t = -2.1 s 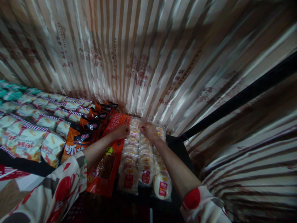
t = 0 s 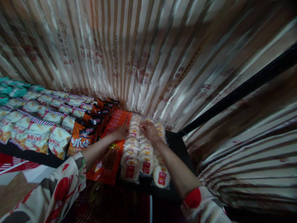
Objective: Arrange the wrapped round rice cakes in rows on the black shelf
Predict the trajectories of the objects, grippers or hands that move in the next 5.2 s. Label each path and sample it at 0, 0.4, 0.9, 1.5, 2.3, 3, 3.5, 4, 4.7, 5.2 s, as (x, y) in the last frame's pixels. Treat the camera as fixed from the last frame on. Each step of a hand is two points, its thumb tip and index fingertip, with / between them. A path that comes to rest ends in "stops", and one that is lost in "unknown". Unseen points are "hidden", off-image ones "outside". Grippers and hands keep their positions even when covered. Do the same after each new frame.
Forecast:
wrapped round rice cake: (132, 142) (132, 142) (133, 138) (132, 140) (132, 139) (131, 142) (131, 144) (131, 143) (130, 148) (130, 150)
left hand: (127, 135)/(128, 137) (128, 133)/(129, 134) (128, 132)/(129, 132) (126, 138)/(126, 139) (126, 137)/(127, 138) (126, 136)/(126, 136) (124, 146)/(125, 147) (125, 142)/(126, 144) (125, 144)/(125, 145) (124, 155)/(125, 156)
right hand: (142, 128)/(140, 130) (141, 129)/(140, 129) (140, 134)/(140, 135) (141, 134)/(140, 136) (140, 134)/(140, 135) (140, 138)/(139, 140) (139, 138)/(139, 139) (139, 139)/(138, 138) (138, 144)/(138, 146) (138, 144)/(137, 146)

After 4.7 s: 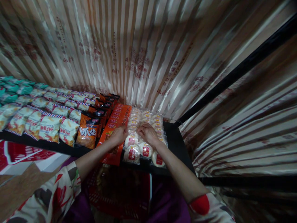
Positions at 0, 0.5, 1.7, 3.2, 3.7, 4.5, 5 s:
left hand: (127, 133)/(127, 133) (126, 141)/(128, 143) (125, 136)/(127, 137) unknown
right hand: (139, 132)/(138, 134) (138, 132)/(138, 134) (137, 137)/(137, 138) (157, 111)/(154, 113) (153, 110)/(151, 112) (153, 113)/(151, 114) (153, 113)/(152, 115)

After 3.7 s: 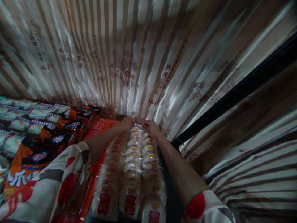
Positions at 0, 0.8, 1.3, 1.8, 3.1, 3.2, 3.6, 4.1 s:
left hand: (133, 125)/(135, 126) (133, 124)/(135, 123) (132, 127)/(132, 129) (132, 126)/(132, 127) (130, 133)/(130, 135) (131, 132)/(130, 134) (131, 132)/(131, 133) (132, 136)/(133, 138)
right hand: (143, 125)/(141, 127) (142, 130)/(141, 131) (143, 130)/(142, 131) (144, 128)/(142, 130) (142, 135)/(141, 136) (141, 134)/(140, 136) (141, 135)/(139, 134) (141, 134)/(138, 134)

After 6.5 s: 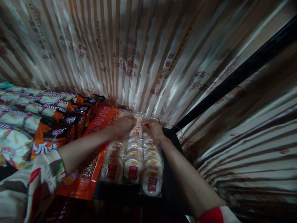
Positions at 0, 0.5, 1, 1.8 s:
left hand: (133, 125)/(133, 127) (131, 132)/(131, 133) (131, 128)/(133, 128) (133, 131)/(132, 133)

